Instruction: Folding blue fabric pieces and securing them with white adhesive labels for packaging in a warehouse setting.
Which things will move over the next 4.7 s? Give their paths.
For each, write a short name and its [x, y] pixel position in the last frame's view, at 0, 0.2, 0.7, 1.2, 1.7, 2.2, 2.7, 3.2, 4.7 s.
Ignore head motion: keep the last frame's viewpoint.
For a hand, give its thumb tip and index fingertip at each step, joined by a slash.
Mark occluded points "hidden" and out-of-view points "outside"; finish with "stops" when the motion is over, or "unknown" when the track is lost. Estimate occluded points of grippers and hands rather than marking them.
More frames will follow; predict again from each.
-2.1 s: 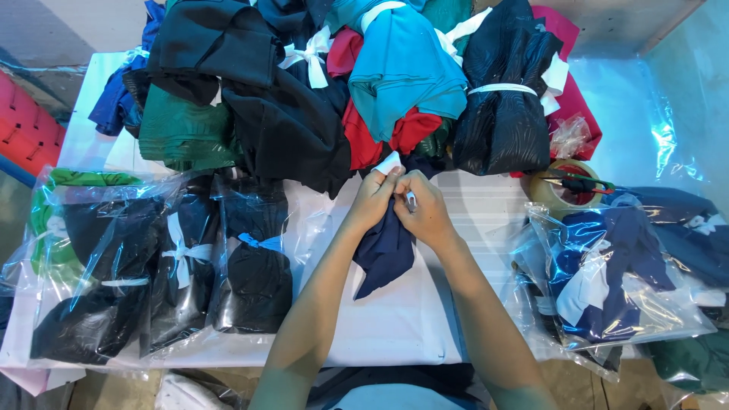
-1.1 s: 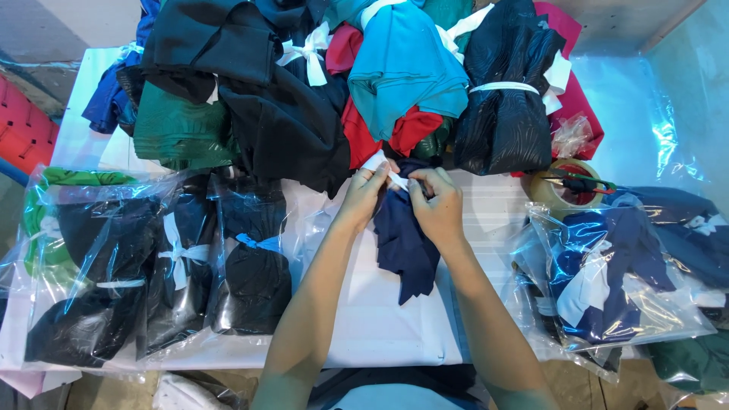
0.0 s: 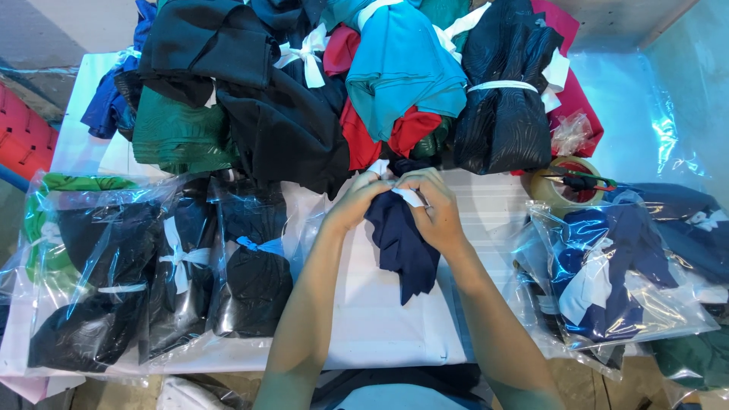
left hand: [383, 184]/[387, 178] [387, 189]/[386, 186] [392, 190]/[389, 197] [401, 190]/[401, 188] [397, 185]/[396, 179] [398, 185]/[388, 194] [404, 179]/[390, 201] stops
right hand: [405, 184]/[396, 188] [406, 194]/[397, 192] [408, 183]/[399, 181] [412, 180]/[397, 177] [414, 182]/[402, 177] [406, 190]/[399, 188] [412, 185]/[408, 188] [412, 191]/[413, 197] [415, 185]/[418, 187]

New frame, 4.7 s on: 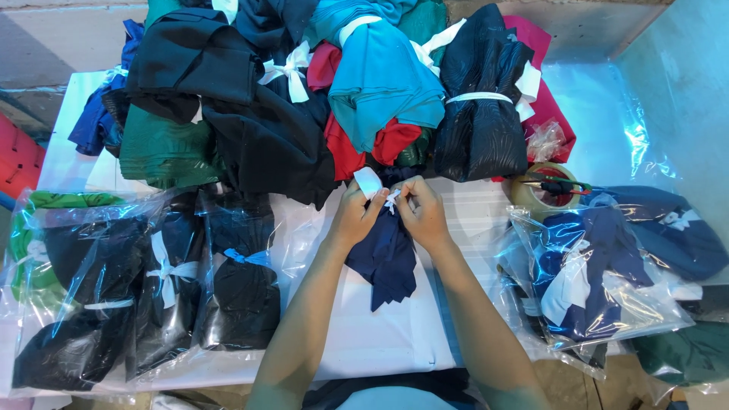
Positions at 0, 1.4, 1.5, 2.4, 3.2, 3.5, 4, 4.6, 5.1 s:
navy fabric bundle with white tie: [386, 239] [378, 240] [376, 239] [370, 235] [366, 246] [385, 225] [385, 184] [390, 190] [382, 192]
left hand: [388, 186]/[377, 209] [342, 168]/[353, 189] [339, 165]/[348, 189] [336, 162]/[340, 188] [336, 166]/[338, 192] [407, 222]/[391, 191] [373, 194]/[374, 171] [372, 190]/[375, 166] [366, 187]/[365, 174]
right hand: [399, 193]/[402, 195] [394, 191]/[392, 192] [397, 196]/[392, 189] [385, 204]/[398, 216] [383, 221]/[397, 232] [399, 182]/[405, 191] [402, 186]/[400, 186] [413, 187]/[402, 174] [398, 183]/[400, 181]

